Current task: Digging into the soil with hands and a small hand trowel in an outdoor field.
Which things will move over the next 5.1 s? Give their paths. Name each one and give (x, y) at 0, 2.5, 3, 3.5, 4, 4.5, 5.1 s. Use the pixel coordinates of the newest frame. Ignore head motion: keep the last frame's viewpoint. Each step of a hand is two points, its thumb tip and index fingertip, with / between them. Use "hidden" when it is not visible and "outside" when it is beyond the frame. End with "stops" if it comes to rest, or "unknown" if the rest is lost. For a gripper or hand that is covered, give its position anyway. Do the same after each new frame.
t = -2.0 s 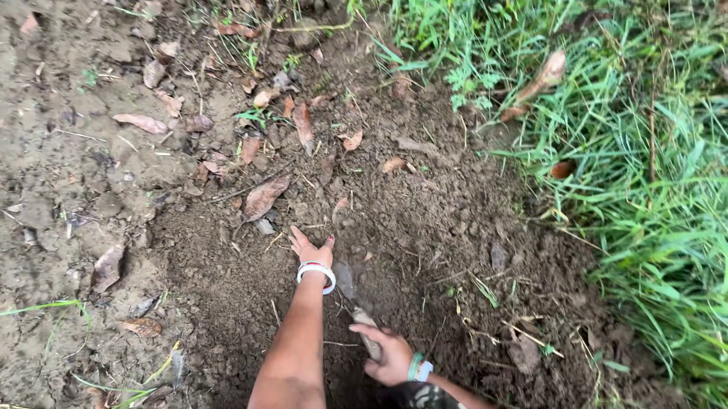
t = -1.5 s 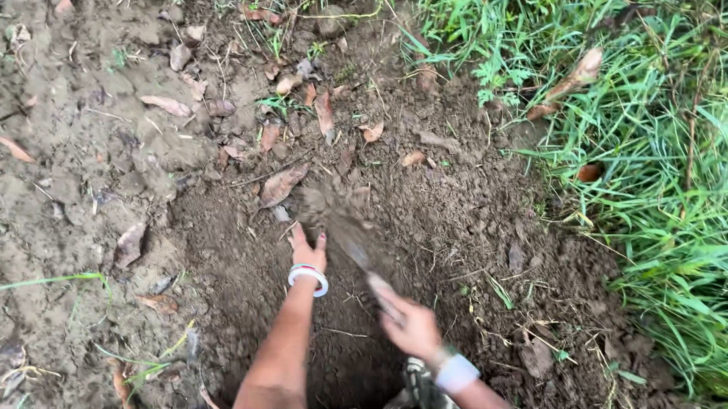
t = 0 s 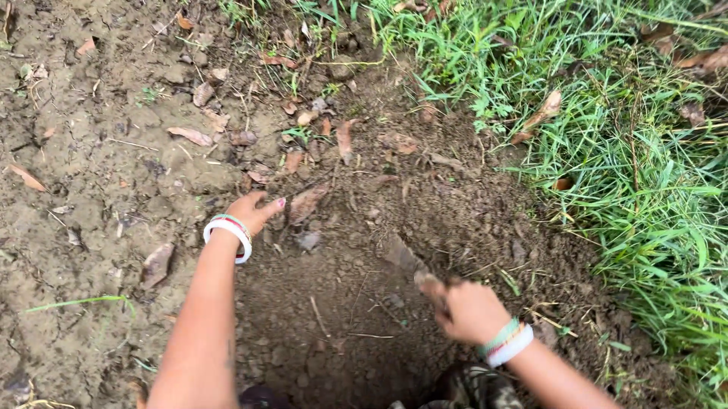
hand trowel with wooden handle: (419, 273) (376, 263) (370, 258) (363, 252) (402, 181) (411, 253) (436, 195)
large pinkish-brown dry leaf: (307, 202) (299, 208) (309, 202) (309, 201) (341, 84) (335, 102) (335, 102)
left hand: (290, 210)/(270, 202) (313, 225)/(287, 228) (326, 214)/(295, 209) (327, 212)/(286, 209) (378, 138)/(354, 116) (361, 207)/(327, 215) (402, 126)/(376, 102)
right hand: (445, 315)/(429, 288) (407, 296)/(397, 275) unknown

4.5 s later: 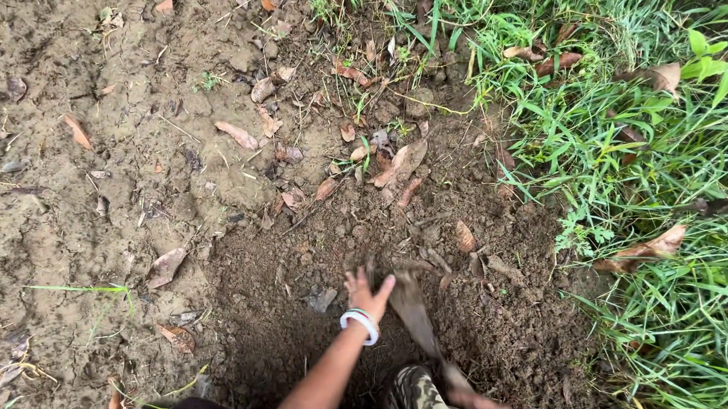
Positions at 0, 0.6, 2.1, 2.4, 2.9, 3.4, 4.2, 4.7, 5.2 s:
hand trowel with wooden handle: (430, 343) (480, 303) (316, 315) (373, 299) (404, 329) (378, 308) (400, 336) (365, 310) (413, 321)
left hand: (393, 276)/(356, 265) (470, 236)/(449, 195) (281, 265)/(241, 258) (355, 231)/(327, 206) (336, 261)/(331, 240) (321, 250)/(320, 248) (296, 260)/(293, 264) (342, 268)/(308, 254) (387, 272)/(334, 231)
right hand: (464, 391)/(447, 381) (488, 366)/(479, 333) (340, 356)/(331, 311) (394, 352)/(388, 310) (448, 377)/(436, 353) (418, 355)/(412, 333) (446, 393)/(439, 369) (397, 360)/(391, 315) (464, 393)/(446, 356)

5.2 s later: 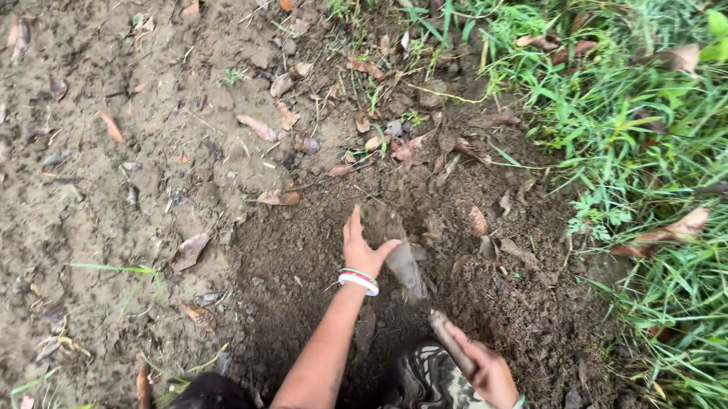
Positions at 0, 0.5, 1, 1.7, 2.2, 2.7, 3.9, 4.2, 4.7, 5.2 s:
hand trowel with wooden handle: (423, 298) (412, 299) (412, 296) (409, 304) (417, 304) (425, 326) (437, 302) (319, 281) (322, 280) (312, 268)
left hand: (399, 244)/(350, 204) (375, 216)/(352, 210) (388, 245)/(388, 242) (333, 204)/(347, 223) (338, 211)/(365, 219) (372, 274)/(341, 259) (292, 206)/(284, 203) (235, 200)/(236, 207) (269, 197)/(253, 183) (295, 210)/(273, 190)
right hand: (471, 369)/(455, 332) (451, 389)/(443, 335) (456, 382)/(457, 337) (443, 384)/(447, 346) (455, 384)/(455, 344) (470, 397)/(462, 370) (511, 383)/(486, 331) (355, 322)/(331, 296) (328, 321)/(322, 293) (319, 310)/(315, 279)

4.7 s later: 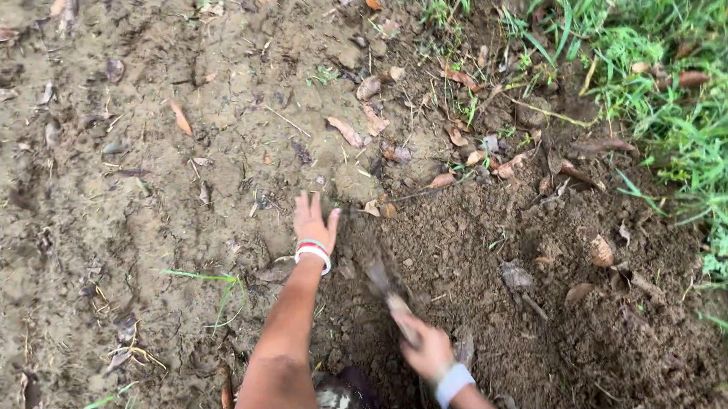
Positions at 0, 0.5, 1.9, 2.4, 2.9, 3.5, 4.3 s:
hand trowel with wooden handle: (392, 299) (388, 286) (452, 301) (436, 284) (404, 257) (503, 258) (665, 265)
large flat clod of soil: hidden hidden (364, 185) (364, 185) (343, 190) (470, 181) (583, 127)
left hand: (332, 209)/(312, 193) (358, 223)/(330, 201) (405, 218)/(373, 208) (411, 206)/(355, 213) (362, 195)/(319, 188) (474, 186)/(431, 177) (484, 245)/(474, 250)
right hand: (405, 343)/(395, 312) (401, 332)/(394, 299) (462, 361)/(462, 321) (440, 330)/(444, 291) (407, 295)/(419, 277) (499, 311)/(499, 284) (683, 317)/(701, 275)

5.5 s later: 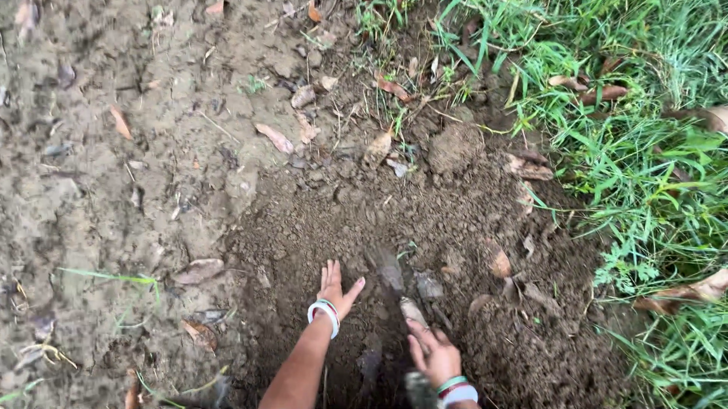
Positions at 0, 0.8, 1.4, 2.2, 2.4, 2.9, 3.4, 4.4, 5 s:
hand trowel with wooden handle: (402, 295) (386, 291) (385, 305) (436, 291) (422, 313) (419, 312) (387, 280) (363, 262) (366, 258)
left hand: (365, 282)/(334, 260) (339, 256)/(303, 246) (329, 258)/(289, 247) (440, 250)/(409, 202) (408, 275)/(355, 218) (377, 231)/(359, 225) (295, 181)/(334, 177) (367, 221)/(347, 206) (379, 227)/(354, 213)
right hand: (413, 341)/(412, 322) (412, 342)/(404, 325) (419, 364)/(402, 337) (464, 365)/(456, 300) (463, 401)/(444, 340) (464, 399)/(441, 356) (425, 363)/(412, 290) (364, 234)/(381, 215) (379, 230)/(394, 217)

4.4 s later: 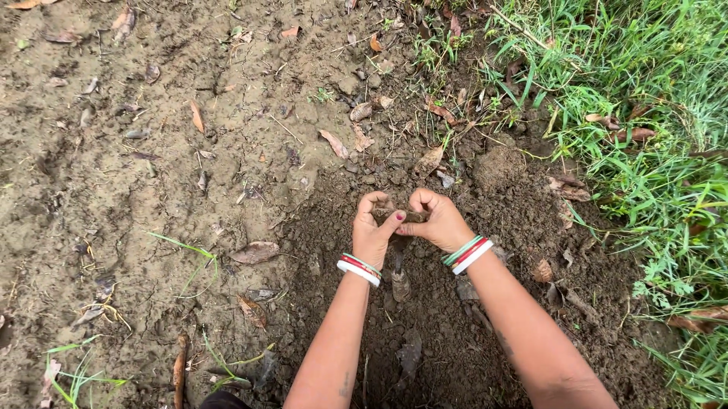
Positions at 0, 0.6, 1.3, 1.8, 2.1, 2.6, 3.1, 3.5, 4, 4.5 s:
hand trowel with wooden handle: (397, 252) (400, 248) (397, 248) (398, 254) (394, 252) (386, 253) (384, 254) (385, 254) (375, 258) (376, 256)
left hand: (406, 213)/(389, 201) (416, 218)/(396, 205) (386, 212)/(385, 212) (392, 222)/(394, 224) (383, 225)/(386, 226) (378, 215)/(378, 229) (377, 214)/(375, 228) (375, 215)/(374, 229) (361, 221)/(366, 213) (352, 236)/(372, 232)
right hand: (399, 229)/(416, 212) (413, 227)/(427, 215) (402, 235)/(392, 227) (385, 248)/(378, 228) (381, 252)/(381, 233) (377, 258)/(378, 229) (378, 254)/(380, 229) (382, 258)/(392, 245) (376, 262)/(365, 239) (425, 230)/(431, 224)

